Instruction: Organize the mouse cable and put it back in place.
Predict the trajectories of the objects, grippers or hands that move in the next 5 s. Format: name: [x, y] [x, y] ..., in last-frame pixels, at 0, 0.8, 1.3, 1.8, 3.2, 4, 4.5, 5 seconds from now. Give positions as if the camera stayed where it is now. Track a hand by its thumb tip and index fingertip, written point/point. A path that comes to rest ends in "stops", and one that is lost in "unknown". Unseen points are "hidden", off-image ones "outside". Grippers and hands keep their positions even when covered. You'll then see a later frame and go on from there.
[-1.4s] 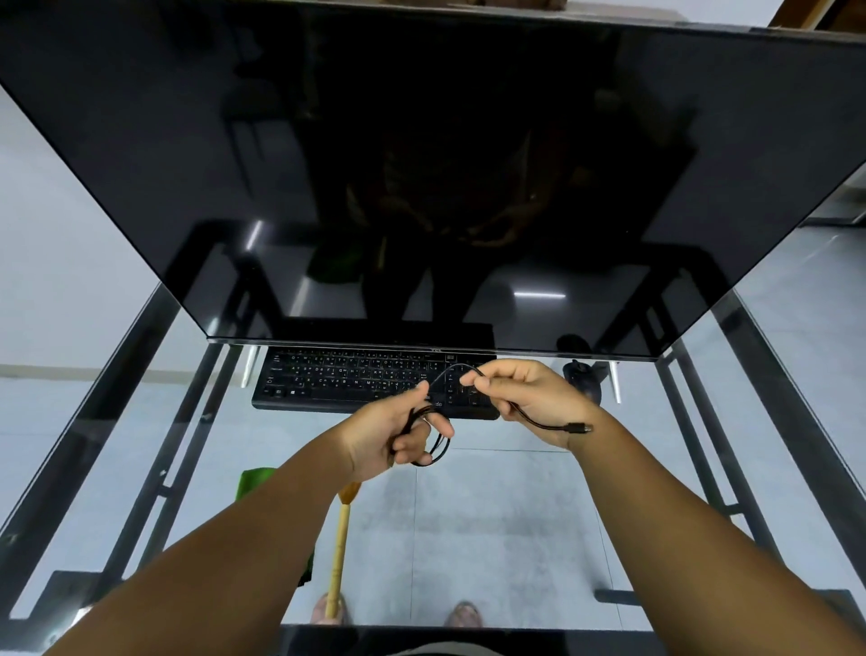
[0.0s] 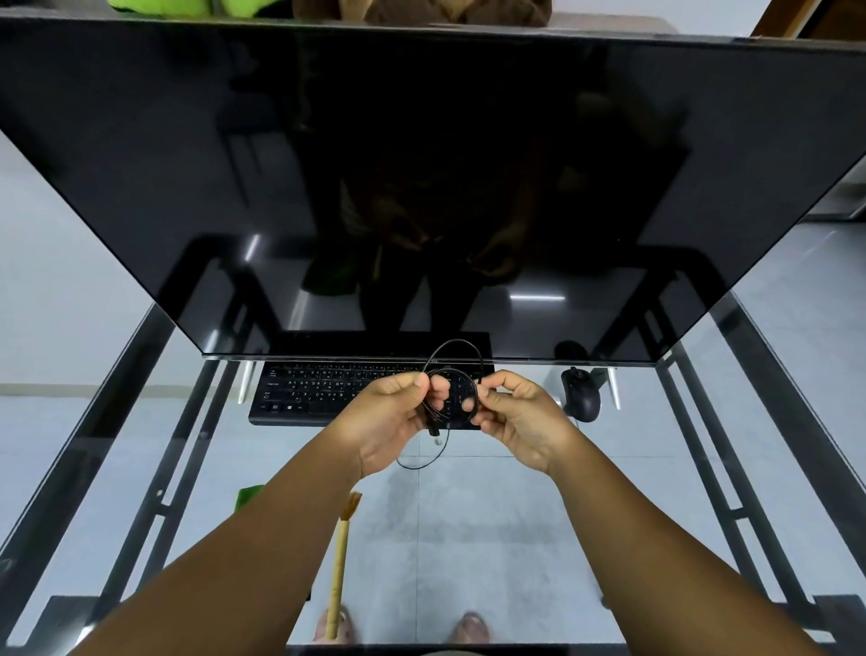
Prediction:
black USB cable: [453, 392] [453, 394] [453, 407] [451, 403] [520, 400] [531, 394] stops
left hand: [427, 379]/[448, 387] [432, 384]/[443, 394] [435, 387]/[442, 399] [438, 376]/[445, 388] [512, 394]/[504, 387] [524, 381]/[497, 363] [460, 406]/[457, 394] [271, 471]/[240, 457]
right hand: [475, 390]/[476, 389] [475, 385]/[466, 365] [477, 385]/[470, 369] [466, 399]/[470, 386] [545, 447]/[552, 412] [546, 455]/[553, 427] [529, 462]/[535, 434] [369, 499]/[383, 513]

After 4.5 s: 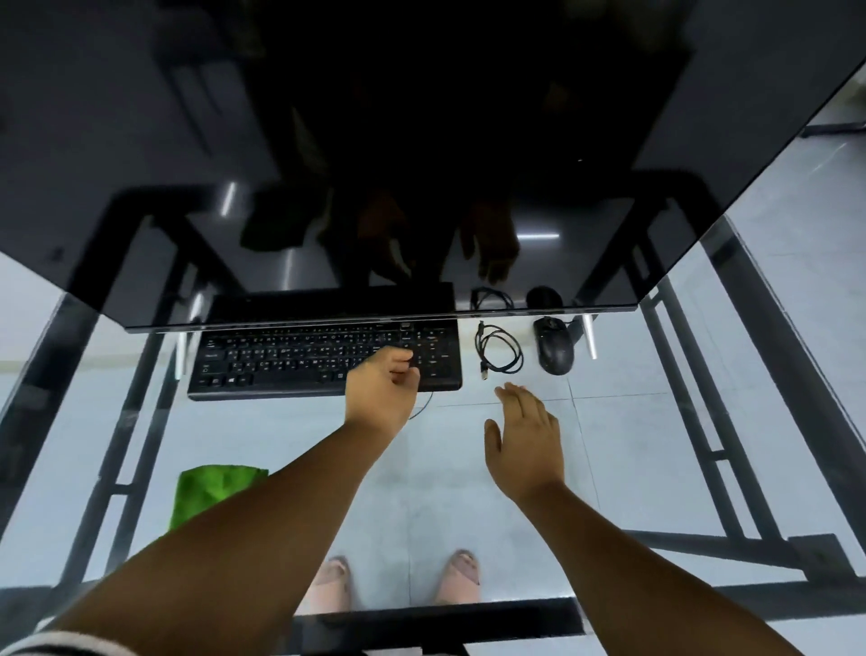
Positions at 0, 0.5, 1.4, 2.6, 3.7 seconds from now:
green cloth with black edge: [212, 495] [212, 495] [209, 512] outside outside
wooden-handled brush: [283, 545] [283, 545] [292, 490] outside outside
left hand: [413, 370]/[410, 356] [203, 455]/[170, 441] [208, 482]/[195, 473] outside outside
right hand: [492, 423]/[500, 392] [315, 477]/[332, 489] [299, 462]/[314, 463] outside outside

